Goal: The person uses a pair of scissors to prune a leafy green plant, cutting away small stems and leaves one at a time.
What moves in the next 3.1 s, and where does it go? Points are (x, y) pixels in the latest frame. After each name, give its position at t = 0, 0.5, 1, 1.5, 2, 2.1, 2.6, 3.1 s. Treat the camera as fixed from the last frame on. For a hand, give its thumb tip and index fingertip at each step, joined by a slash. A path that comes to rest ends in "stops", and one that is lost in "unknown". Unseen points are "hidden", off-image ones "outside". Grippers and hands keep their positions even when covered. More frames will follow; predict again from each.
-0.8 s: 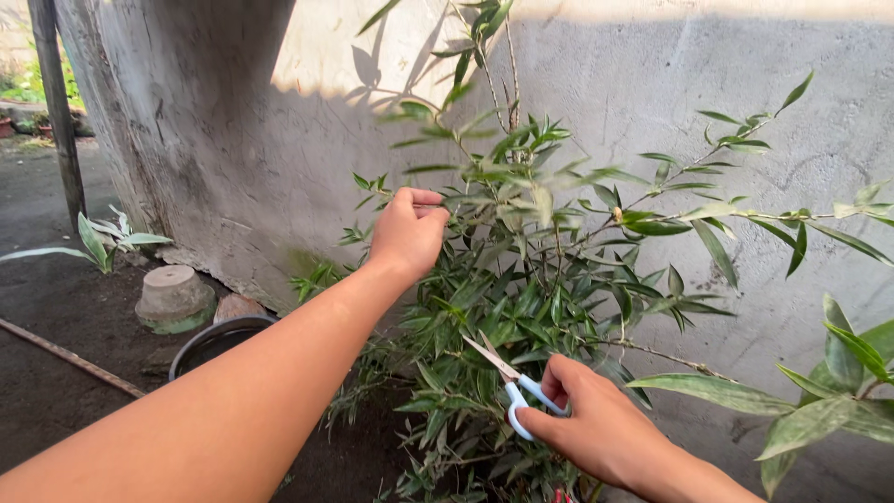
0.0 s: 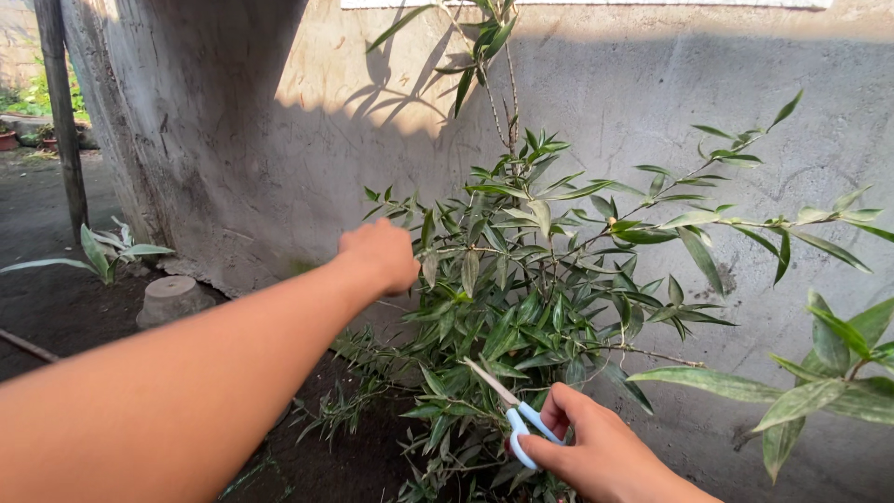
light blue-handled scissors: (514, 405) (544, 407) (545, 399) (544, 380) (545, 363) (546, 363) (546, 363) (547, 379)
thin leafy plant stem: (468, 251) (474, 335) (495, 351) (506, 347) stops
left hand: (406, 271)/(395, 250) (451, 413)/(443, 421) (479, 425)/(470, 424) (493, 415)/(486, 425) (500, 407)/(489, 403) (501, 410)/(489, 404) (502, 409)/(490, 404) (492, 407)/(484, 402)
right hand: (519, 441)/(555, 437) (541, 428)/(569, 448) (547, 435)/(590, 446) (545, 410)/(585, 417) (551, 397)/(587, 396) (553, 398)/(588, 395) (556, 395)/(585, 396) (552, 410)/(585, 411)

